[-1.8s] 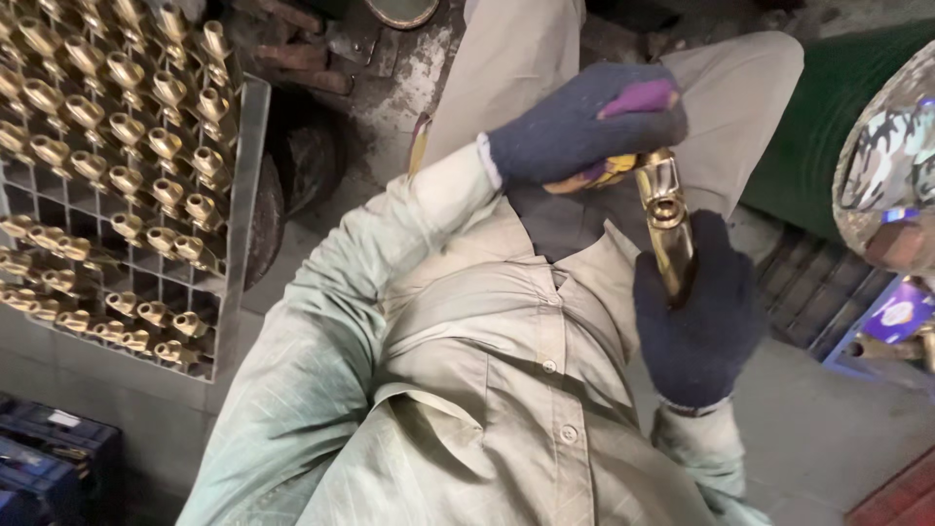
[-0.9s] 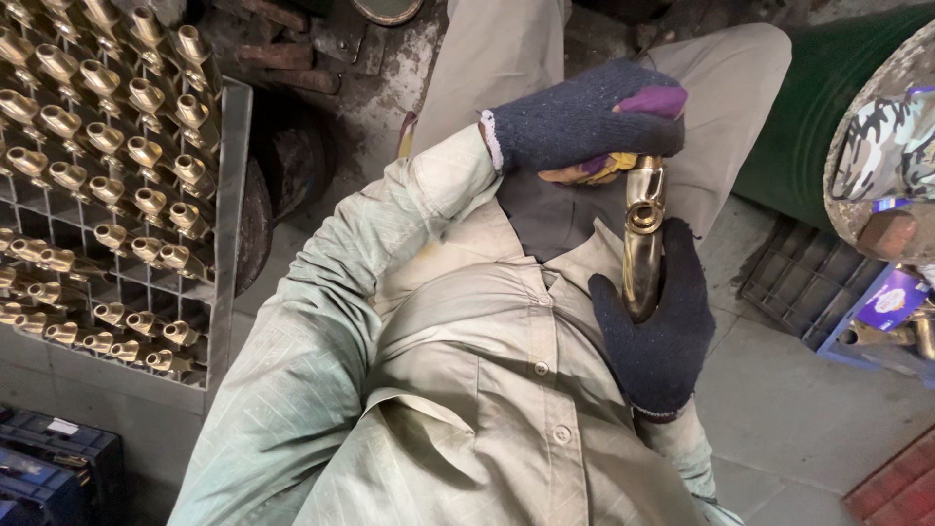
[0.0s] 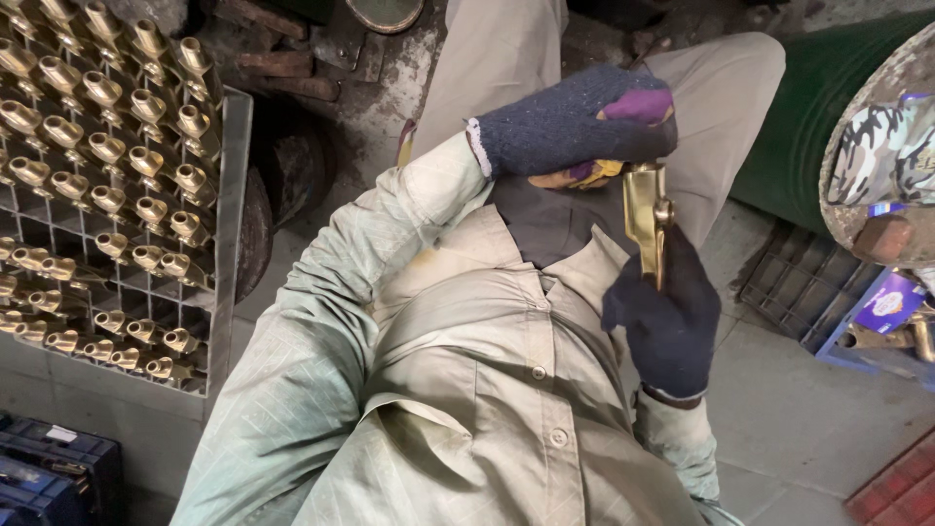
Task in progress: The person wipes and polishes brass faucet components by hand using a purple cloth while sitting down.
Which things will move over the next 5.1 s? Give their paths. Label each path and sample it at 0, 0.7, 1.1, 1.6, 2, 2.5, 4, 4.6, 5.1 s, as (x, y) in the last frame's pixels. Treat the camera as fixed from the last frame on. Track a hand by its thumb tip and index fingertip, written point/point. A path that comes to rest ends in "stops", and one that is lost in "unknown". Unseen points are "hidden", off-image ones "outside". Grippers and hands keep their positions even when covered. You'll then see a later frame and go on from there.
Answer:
brass faucet body: (647, 216) (640, 222) (628, 205) (623, 202) (624, 202) (623, 202) (502, 154) (489, 152) (597, 183)
purple and yellow cloth: (599, 168) (593, 174) (581, 172) (576, 170) (577, 170) (577, 177) (465, 148) (453, 149) (557, 166)
brown polishing compound bar: (881, 240) (881, 240) (881, 240) (881, 240) (881, 240) (881, 240) (653, 92) (702, 36) (921, 251)
left hand: (597, 167)/(651, 140) (633, 161)/(658, 146) (617, 133)/(645, 124) (610, 132)/(639, 118) (606, 130)/(638, 114) (607, 137)/(618, 132) (472, 85)/(485, 86) (457, 118)/(464, 85) (578, 108)/(584, 97)
right hand: (635, 285)/(639, 226) (612, 281)/(650, 225) (604, 274)/(652, 215) (598, 271)/(648, 210) (598, 273)/(645, 212) (599, 264)/(645, 207) (661, 120)/(662, 70) (696, 57)/(685, 41) (880, 219)/(931, 206)

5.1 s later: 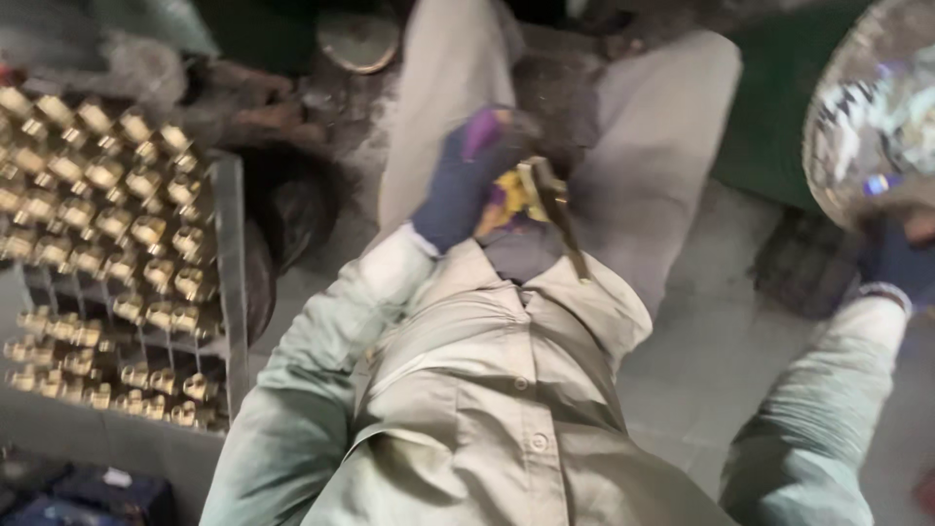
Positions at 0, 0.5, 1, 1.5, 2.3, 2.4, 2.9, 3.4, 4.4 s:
brass faucet body: (552, 205) (587, 203) (597, 169) (616, 67) (624, 59) (624, 59) (623, 59) (619, 56) (569, 233)
purple and yellow cloth: (511, 193) (541, 190) (545, 169) (570, 101) (590, 97) (589, 96) (590, 97) (588, 94) (509, 226)
brown polishing compound bar: (917, 226) (901, 225) (887, 224) stops
left hand: (521, 137)/(528, 125) (547, 174)/(566, 143) (544, 159)/(561, 133) (575, 75)/(583, 44) (594, 63)/(599, 34) (593, 63)/(599, 34) (577, 46)/(599, 38) (585, 55)/(598, 29) (512, 183)/(538, 150)
right hand: (870, 197)/(924, 177) (817, 231)/(923, 195) (608, 218)/(625, 179) (626, 79)/(632, 86) (621, 59)/(625, 59) (621, 61)/(627, 60) (619, 53)/(621, 49) (614, 49)/(614, 41) (575, 283)/(602, 232)

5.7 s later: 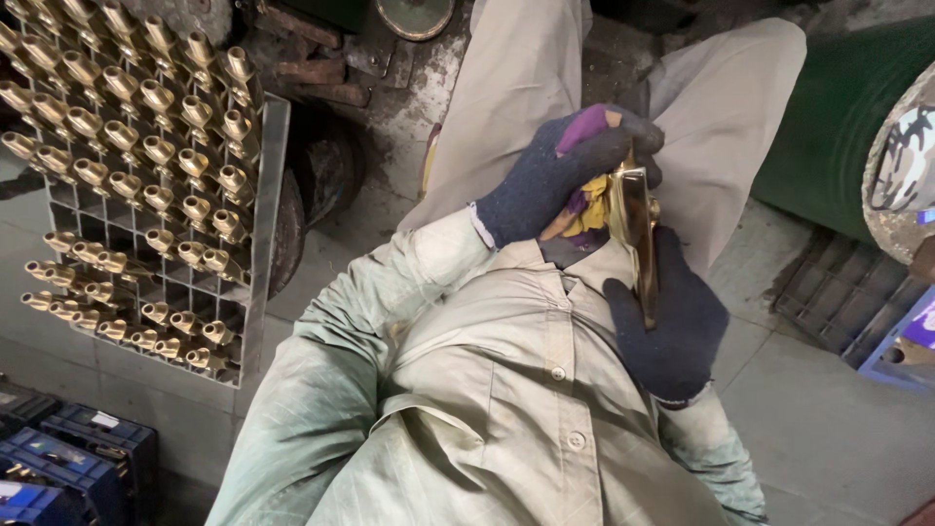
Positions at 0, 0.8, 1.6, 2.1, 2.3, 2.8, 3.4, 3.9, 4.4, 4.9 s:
brass faucet body: (634, 222) (638, 231) (542, 194) (513, 184) (527, 181) (516, 183) (517, 181) (544, 185) (640, 183) (653, 97)
purple and yellow cloth: (589, 202) (599, 202) (508, 183) (481, 171) (493, 169) (483, 167) (484, 169) (509, 181) (600, 168) (600, 106)
brown polishing compound bar: (925, 259) (925, 259) (925, 259) outside outside (635, 43) (908, 105) outside (932, 247) (932, 247)
left hand: (614, 140)/(651, 142) (613, 189)/(653, 155) (512, 123)/(523, 106) (473, 110)/(498, 113) (490, 103)/(508, 117) (489, 108)/(508, 116) (483, 99)/(500, 110) (514, 146)/(516, 111) (597, 147)/(619, 98) (610, 74)/(633, 33)
right hand: (607, 281)/(659, 226) (594, 284)/(659, 229) (827, 240)/(884, 225) outside outside (631, 53)/(632, 29) (834, 132)/(871, 112) (927, 233)/outside (741, 255)/(763, 231) (656, 129)/(657, 126)

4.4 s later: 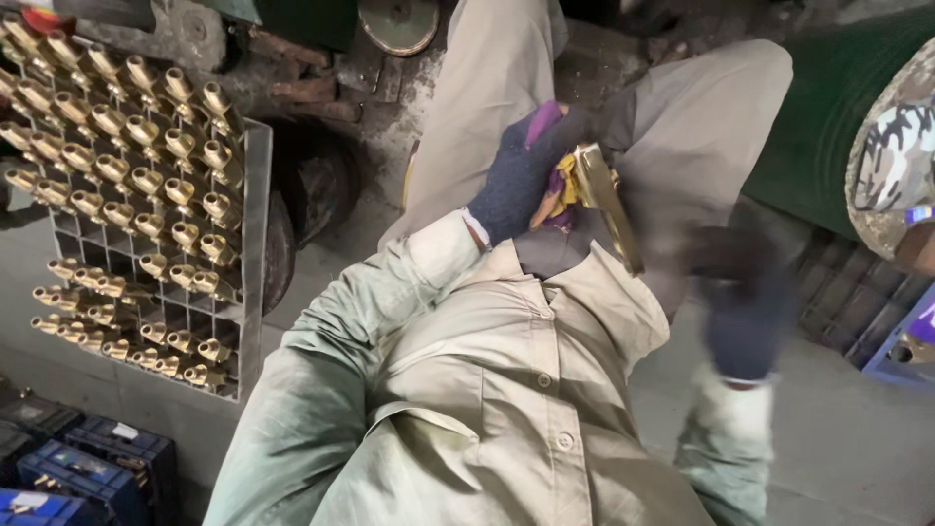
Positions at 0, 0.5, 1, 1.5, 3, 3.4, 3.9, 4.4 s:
brass faucet body: (605, 197) (620, 110) (641, 55) (647, 62) (656, 65) (646, 95) (607, 238) (605, 239)
purple and yellow cloth: (565, 184) (573, 119) (604, 74) (615, 76) (629, 75) (605, 107) (563, 221) (563, 224)
left hand: (561, 163)/(580, 115) (580, 87)/(600, 46) outside (627, 35)/outside (636, 27)/outside (620, 46)/outside (575, 164)/(610, 171) (576, 162)/(610, 166)
right hand: (710, 266)/(730, 241) (620, 144)/(623, 139) (641, 73)/(636, 88) (635, 74)/(638, 86) (642, 82)/(647, 73) (631, 136)/(639, 129) (593, 283)/(632, 237) (592, 287)/(629, 242)

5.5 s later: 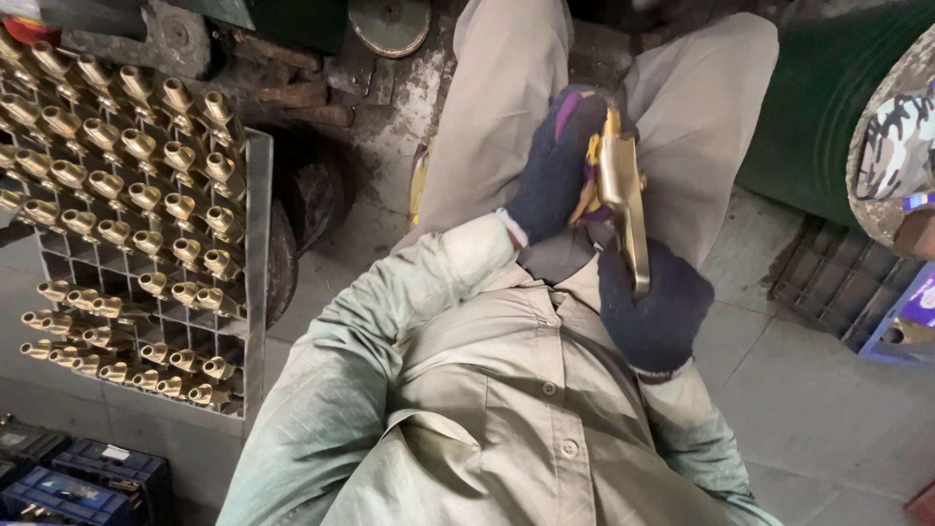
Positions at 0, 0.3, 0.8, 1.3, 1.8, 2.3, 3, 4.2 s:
brass faucet body: (622, 190) (635, 102) (638, 56) (650, 63) (624, 134) (614, 229) (619, 230) (640, 83)
purple and yellow cloth: (590, 175) (605, 113) (616, 56) (626, 55) (584, 143) (553, 219) (559, 225) (612, 97)
left hand: (600, 155)/(600, 103) (605, 73)/(605, 25) (618, 16)/(626, 11) (617, 1)/(637, 28) (587, 85)/(588, 70) (552, 198)/(562, 157) (560, 207)/(573, 161) (627, 50)/(624, 4)
right hand: (607, 247)/(626, 242) (624, 128)/(634, 145) (635, 55)/(646, 75) (639, 71)/(647, 73) (632, 187)/(650, 177) (628, 278)/(648, 237) (631, 281)/(654, 234) (631, 112)/(647, 99)

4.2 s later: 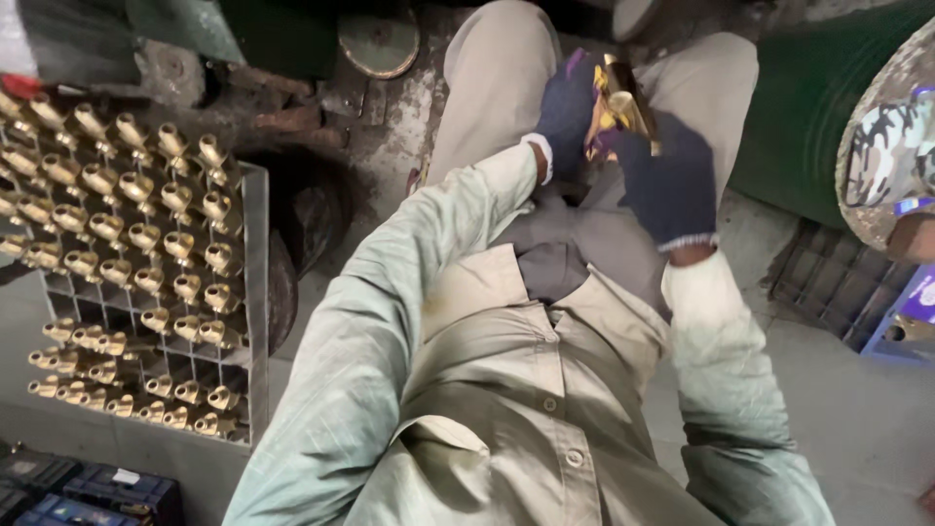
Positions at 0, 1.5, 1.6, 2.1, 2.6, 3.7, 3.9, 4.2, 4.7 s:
brass faucet body: (625, 105) (615, 253) (615, 254) (610, 262) (610, 263) (605, 259) (606, 250) (593, 247) (586, 253)
purple and yellow cloth: (599, 117) (552, 260) (548, 261) (538, 265) (542, 267) (566, 243) (560, 239) (559, 254) (555, 244)
left hand: (611, 72)/(606, 28) (560, 243)/(573, 208) (550, 237)/(566, 205) (545, 238)/(555, 214) (547, 242)/(560, 203) (610, 198)/(625, 179) (588, 206)/(602, 180) (586, 299)/(602, 255) (596, 278)/(598, 246)
right hand: (617, 136)/(632, 123) (638, 296)/(657, 249) (637, 301)/(657, 253) (631, 311)/(655, 261) (623, 317)/(651, 259) (569, 343)/(575, 278) (570, 340)/(576, 279) (565, 335)/(568, 288) (571, 322)/(584, 301)

